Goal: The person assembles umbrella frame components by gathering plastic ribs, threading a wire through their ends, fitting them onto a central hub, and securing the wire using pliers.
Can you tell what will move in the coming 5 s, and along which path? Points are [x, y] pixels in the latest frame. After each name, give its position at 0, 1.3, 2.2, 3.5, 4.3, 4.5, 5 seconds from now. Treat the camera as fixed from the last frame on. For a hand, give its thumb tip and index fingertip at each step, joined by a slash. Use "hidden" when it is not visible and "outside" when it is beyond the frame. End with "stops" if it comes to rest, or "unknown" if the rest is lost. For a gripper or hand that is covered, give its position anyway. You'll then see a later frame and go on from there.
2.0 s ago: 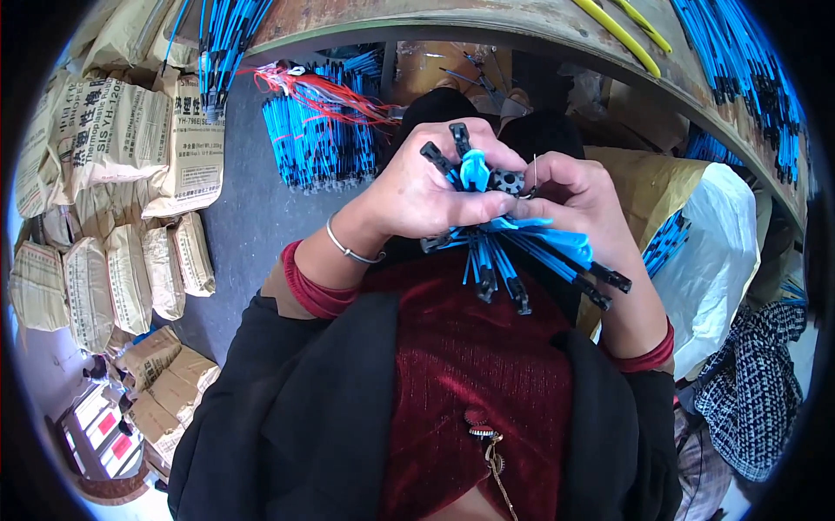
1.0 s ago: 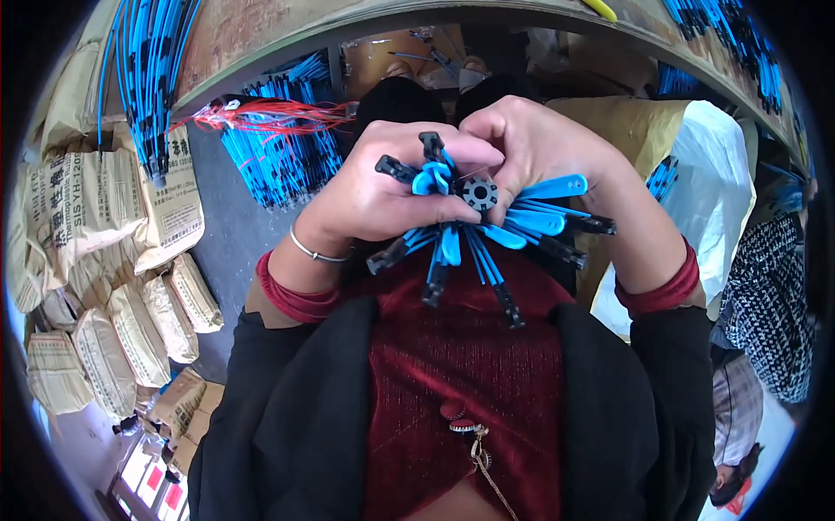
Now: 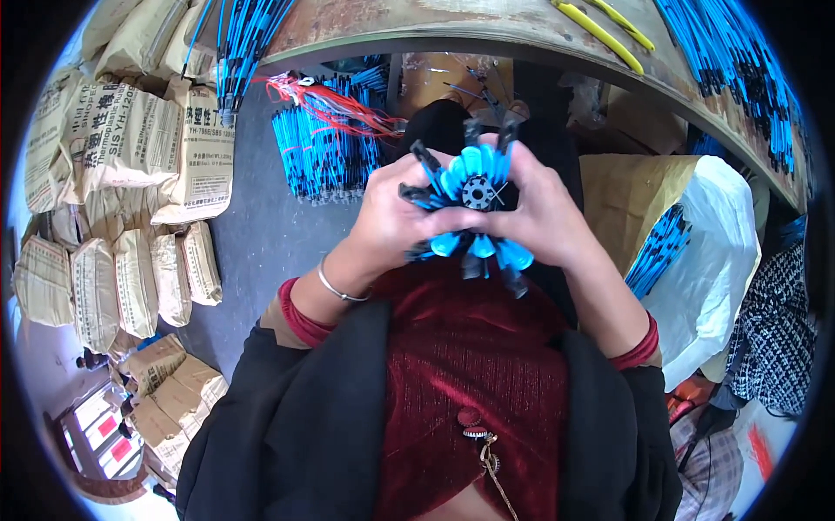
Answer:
blue umbrella rib assembly with gray hub: [478, 202] [483, 189] [507, 165] [465, 171] [468, 191] [470, 191] [477, 190]
yellow-handled pliers: [603, 29] [603, 29] [603, 29] [559, 1] [575, 198] [577, 191] [556, 191]
left hand: [468, 215]/[466, 177] [495, 200]/[483, 149] [513, 183]/[505, 136] [491, 182]/[479, 144] [485, 221]/[490, 163] [490, 223]/[497, 164] [500, 225]/[500, 172]
right hand: [478, 222]/[485, 145] [498, 199]/[498, 182] [526, 168]/[528, 162] [583, 33]/[590, 3] [598, 190]/[588, 184] [596, 187]/[585, 181] [566, 194]/[561, 172]

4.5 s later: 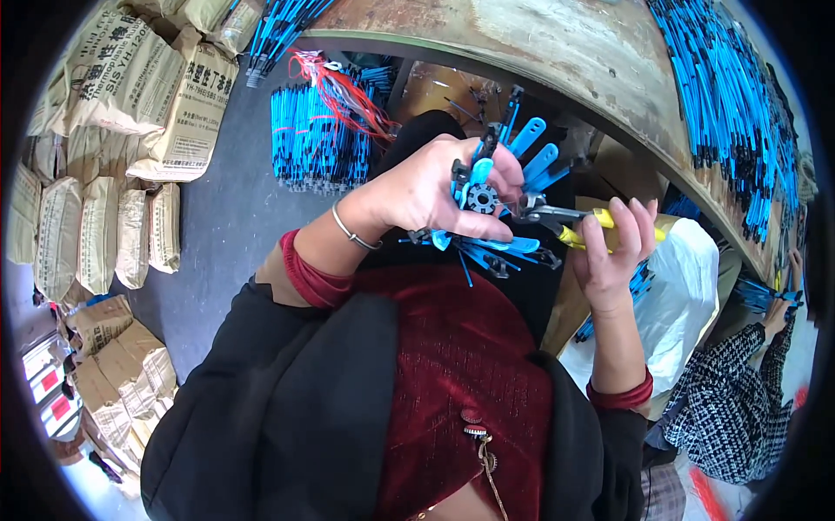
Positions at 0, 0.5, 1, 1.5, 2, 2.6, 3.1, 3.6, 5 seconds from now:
blue umbrella rib assembly with gray hub: [485, 204] [493, 206] [483, 188] [483, 231] [488, 220] [482, 220] [482, 209] [479, 197] outside
yellow-handled pliers: [578, 224] [559, 221] [542, 221] [531, 289] [538, 283] [532, 284] [536, 272] [534, 240] [659, 147]
left hand: [496, 238]/[516, 187] [508, 241]/[517, 194] [501, 220]/[510, 175] [483, 265]/[509, 231] [492, 258]/[511, 226] [478, 263]/[503, 227] [480, 255]/[510, 214] [500, 236]/[505, 196] outside
right hand: [589, 224]/[584, 217] [560, 225]/[566, 205] [558, 244]/[556, 203] [562, 319]/[533, 267] [563, 333]/[523, 294] [558, 358]/[512, 305] [564, 339]/[513, 289] [550, 262]/[550, 226] [654, 189]/[654, 172]

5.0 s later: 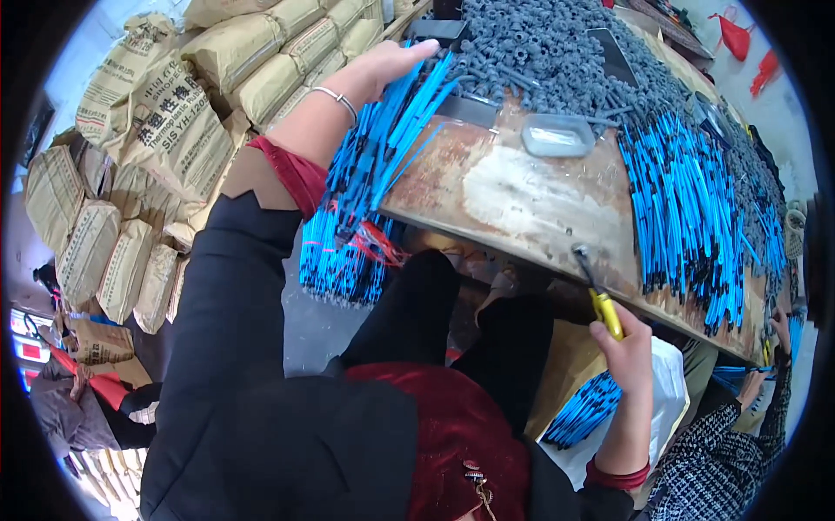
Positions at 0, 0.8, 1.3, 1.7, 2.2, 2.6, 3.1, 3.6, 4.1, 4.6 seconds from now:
yellow-handled pliers: [599, 294] [588, 213] stops
bunch of blue ribs with black tips: hidden hidden hidden [597, 198] [580, 196] [587, 187] [542, 227] [541, 230] [555, 211] [563, 203]
left hand: [440, 58]/[423, 69] [464, 176]/[476, 160] [588, 263]/[596, 225] [559, 149]/[570, 156] [553, 146]/[575, 142] [560, 146]/[585, 142] [541, 205]/[549, 211] [537, 191]/[548, 194] [542, 163]/[560, 168] [555, 173]/[569, 169]
right hand: [598, 325]/[603, 310] [601, 207]/[607, 198] [662, 195]/[668, 200] [615, 200]/[621, 202] [588, 207]/[587, 209] [591, 209]/[587, 212] [683, 178]/[690, 174] [711, 144]/[721, 146] [590, 231]/[601, 240] [576, 232]/[588, 242]

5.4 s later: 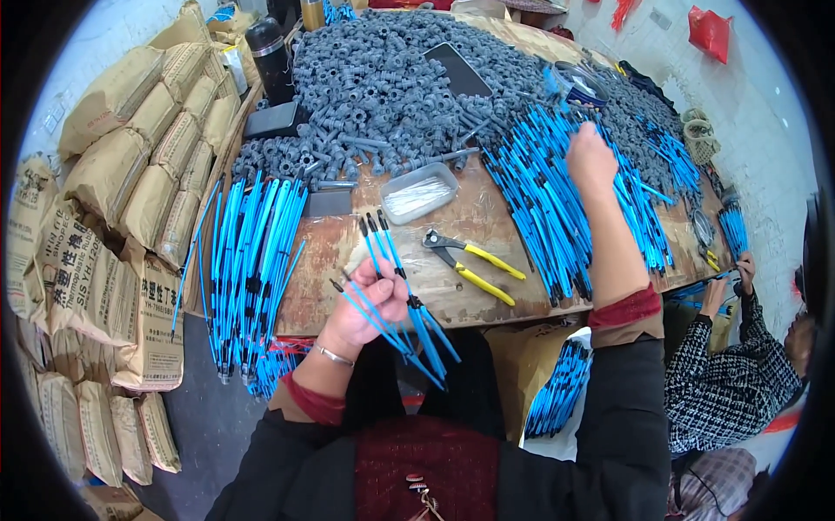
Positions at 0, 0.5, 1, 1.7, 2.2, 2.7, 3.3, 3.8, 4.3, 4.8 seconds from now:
bunch of blue ribs with black tips: [402, 293] [409, 308] [400, 323] [403, 306] [398, 310] [398, 322] [391, 311] [394, 315] [392, 314] [411, 310]
left hand: [384, 278]/[393, 267] [391, 269]/[403, 261] [401, 318]/[413, 316] [400, 285]/[416, 276] [378, 276]/[397, 271] [379, 312]/[395, 298] [374, 290]/[390, 275] [379, 279]/[389, 265] [376, 286]/[388, 273] [406, 310]/[412, 293]
right hand: [573, 134]/[582, 136] [474, 307]/[480, 304] [550, 172]/[559, 168] [559, 154]/[568, 152] [555, 207]/[549, 215] [489, 230]/[496, 231] [565, 193]/[571, 173] [494, 273]/[474, 250] [519, 299]/[505, 278] [520, 229]/[532, 222]

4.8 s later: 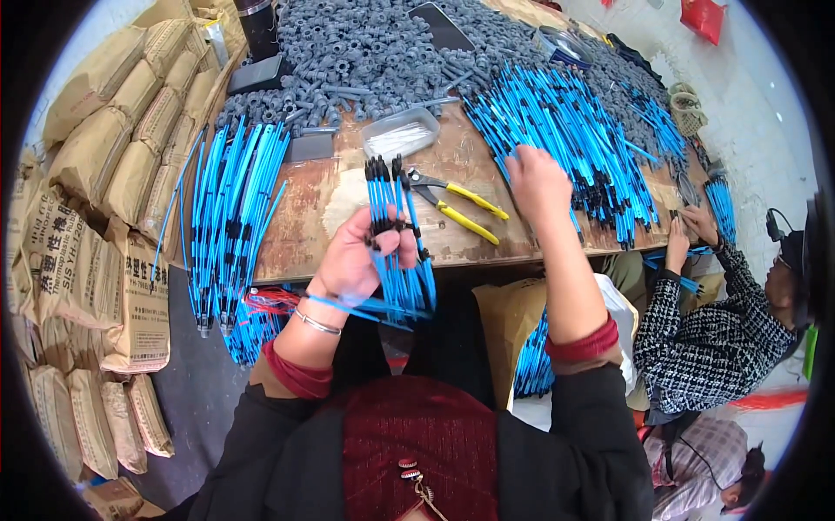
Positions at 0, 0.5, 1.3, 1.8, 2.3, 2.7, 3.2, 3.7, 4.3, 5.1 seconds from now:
bunch of blue ribs with black tips: [395, 237] [376, 238] [385, 233] [386, 258] [373, 242] [370, 245] [382, 263] [380, 304] [387, 313] [358, 295]
left hand: [390, 236]/[396, 221] [365, 215]/[375, 210] [368, 212]/[376, 196] [395, 251]/[401, 231] [370, 228]/[380, 209] [361, 224]/[370, 209] [371, 247]/[386, 229] [381, 290]/[386, 276] [369, 283]/[369, 269] [357, 276]/[362, 270]
right hand: [504, 169]/[517, 163] [585, 130]/[586, 144] [435, 234]/[441, 241] [519, 145]/[525, 142] [492, 155]/[507, 155] [537, 140]/[543, 139] [416, 280]/[428, 266] [438, 236]/[448, 206] [346, 277]/[343, 251] [377, 137]/[377, 137]

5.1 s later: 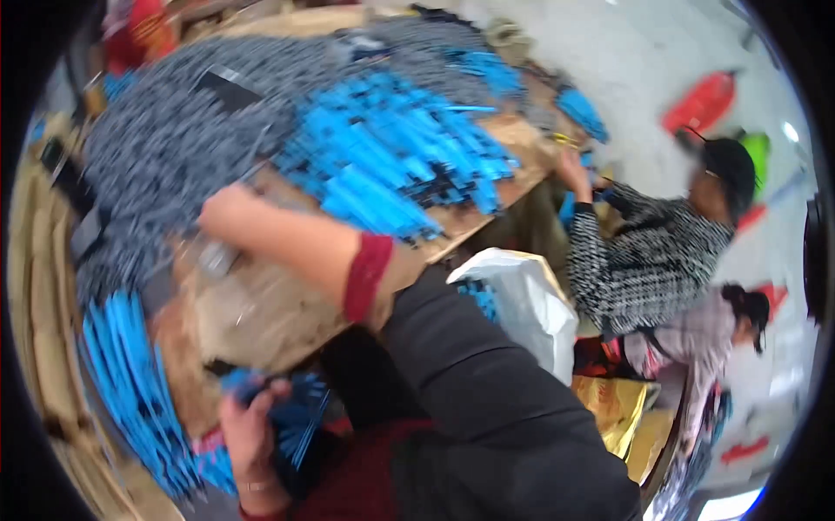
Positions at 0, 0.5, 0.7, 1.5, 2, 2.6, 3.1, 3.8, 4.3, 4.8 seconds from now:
bunch of blue ribs with black tips: [277, 404] [273, 376] [278, 382] [288, 388] [290, 383] [284, 373] stops
thin metal wire: hidden hidden [253, 317] [272, 321] [283, 323] [294, 339] [305, 355] [292, 345] [286, 344] [281, 336]
left hand: [265, 389]/[266, 380] [283, 373]/[278, 351] [293, 374]/[288, 351] [305, 371]/[298, 349] [304, 367]/[300, 348] [294, 366]/[291, 349] stops
right hand: [217, 235]/[217, 233] [233, 261]/[236, 261] [262, 355]/[253, 338] [273, 361]/[264, 350] [275, 341]/[275, 342] [308, 383]/[308, 390] [321, 360]/[318, 359] [315, 343]/[298, 339] [306, 337]/[289, 336] [305, 323]/[284, 327]

